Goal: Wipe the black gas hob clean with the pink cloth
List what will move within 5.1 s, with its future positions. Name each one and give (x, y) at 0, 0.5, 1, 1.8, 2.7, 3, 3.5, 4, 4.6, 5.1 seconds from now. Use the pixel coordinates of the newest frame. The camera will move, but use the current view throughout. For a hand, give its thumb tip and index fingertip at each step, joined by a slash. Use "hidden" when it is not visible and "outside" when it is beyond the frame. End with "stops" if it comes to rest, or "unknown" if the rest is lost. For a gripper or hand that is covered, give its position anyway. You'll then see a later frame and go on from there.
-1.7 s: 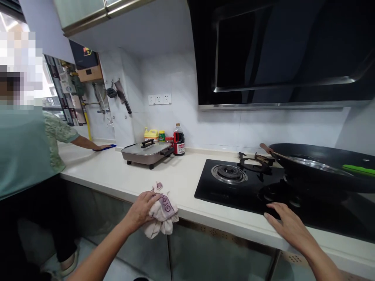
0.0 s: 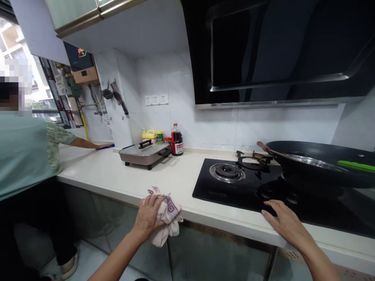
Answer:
pink cloth with purple print: (166, 215) (237, 235) (236, 232) (216, 227) (238, 226) (236, 225) (281, 226) (331, 227) (212, 204) (304, 217)
left hand: (163, 218)/(166, 199) (233, 248)/(229, 213) (234, 236)/(234, 216) (195, 192)/(194, 190) (200, 195)/(198, 193) stops
right hand: (265, 210)/(264, 205) (266, 209)/(265, 204) (225, 253)/(223, 226) (215, 231)/(215, 217) (240, 241)/(231, 216) (247, 247)/(231, 221) unknown

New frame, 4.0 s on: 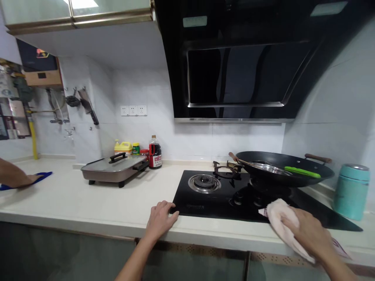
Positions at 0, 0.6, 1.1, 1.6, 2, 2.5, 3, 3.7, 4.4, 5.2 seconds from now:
pink cloth with purple print: (288, 225) (191, 219) (270, 219) (279, 222) (201, 215) (216, 206) (215, 217) (221, 208) (158, 205) (217, 211)
left hand: (176, 212)/(176, 208) (175, 210)/(175, 209) (175, 211)/(176, 209) (177, 211)/(176, 209) (177, 211)/(176, 209) (177, 209)/(176, 210) (212, 226)/(209, 203) (225, 213)/(218, 201) (160, 200)/(156, 197) (225, 216)/(222, 205)
right hand: (280, 215)/(284, 208) (187, 216)/(187, 205) (268, 210)/(267, 206) (265, 217)/(265, 212) (195, 216)/(193, 204) (214, 204)/(212, 196) (224, 208)/(218, 197) (249, 217)/(246, 214) stops

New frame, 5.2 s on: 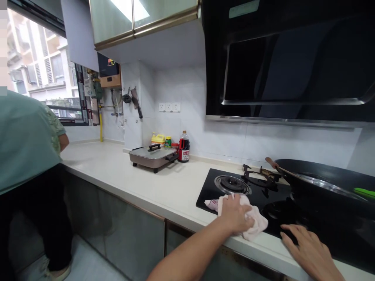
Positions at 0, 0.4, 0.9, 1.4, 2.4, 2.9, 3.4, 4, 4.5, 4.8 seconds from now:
pink cloth with purple print: (245, 215) (246, 217) (204, 182) (219, 194) (271, 235) (217, 219) (173, 201) (274, 249) (227, 227) (211, 212)
left hand: (255, 223)/(251, 211) (255, 223)/(249, 210) (207, 179)/(204, 176) unknown
right hand: (284, 234)/(281, 228) (286, 237)/(283, 230) (285, 237)/(282, 230) (285, 236)/(282, 229) (296, 230)/(289, 227) unknown

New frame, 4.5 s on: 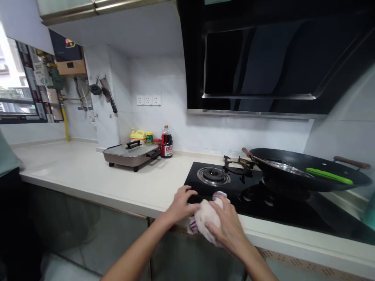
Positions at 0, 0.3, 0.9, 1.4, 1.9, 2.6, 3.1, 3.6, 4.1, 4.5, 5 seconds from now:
pink cloth with purple print: (207, 219) (193, 206) (225, 192) (253, 218) (303, 211) (259, 194) (228, 191) (200, 202) (252, 217) (261, 204) (259, 203)
left hand: (197, 209)/(197, 197) (180, 192)/(181, 193) (185, 196)/(183, 197) stops
right hand: (209, 224)/(209, 205) (197, 198)/(194, 190) (219, 186)/(225, 184) (259, 220)/(256, 214) (294, 198)/(301, 200) (254, 190)/(251, 186) (223, 186)/(221, 182) (191, 203)/(192, 192) (253, 211)/(248, 205) (266, 197)/(263, 188) (246, 187)/(253, 192)

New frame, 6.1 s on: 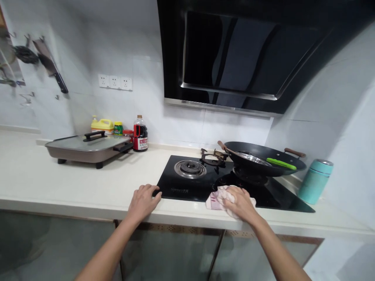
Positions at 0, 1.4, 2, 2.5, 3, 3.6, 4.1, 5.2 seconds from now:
pink cloth with purple print: (225, 201) (274, 201) (234, 207) (267, 204) (308, 220) (200, 213) (199, 221) (305, 222)
right hand: (226, 200)/(223, 195) (266, 190)/(269, 185) (218, 211)/(214, 204) (259, 195)/(259, 195) (298, 206)/(302, 210) (194, 208)/(198, 207) (188, 236)/(185, 236) (299, 207)/(300, 201)

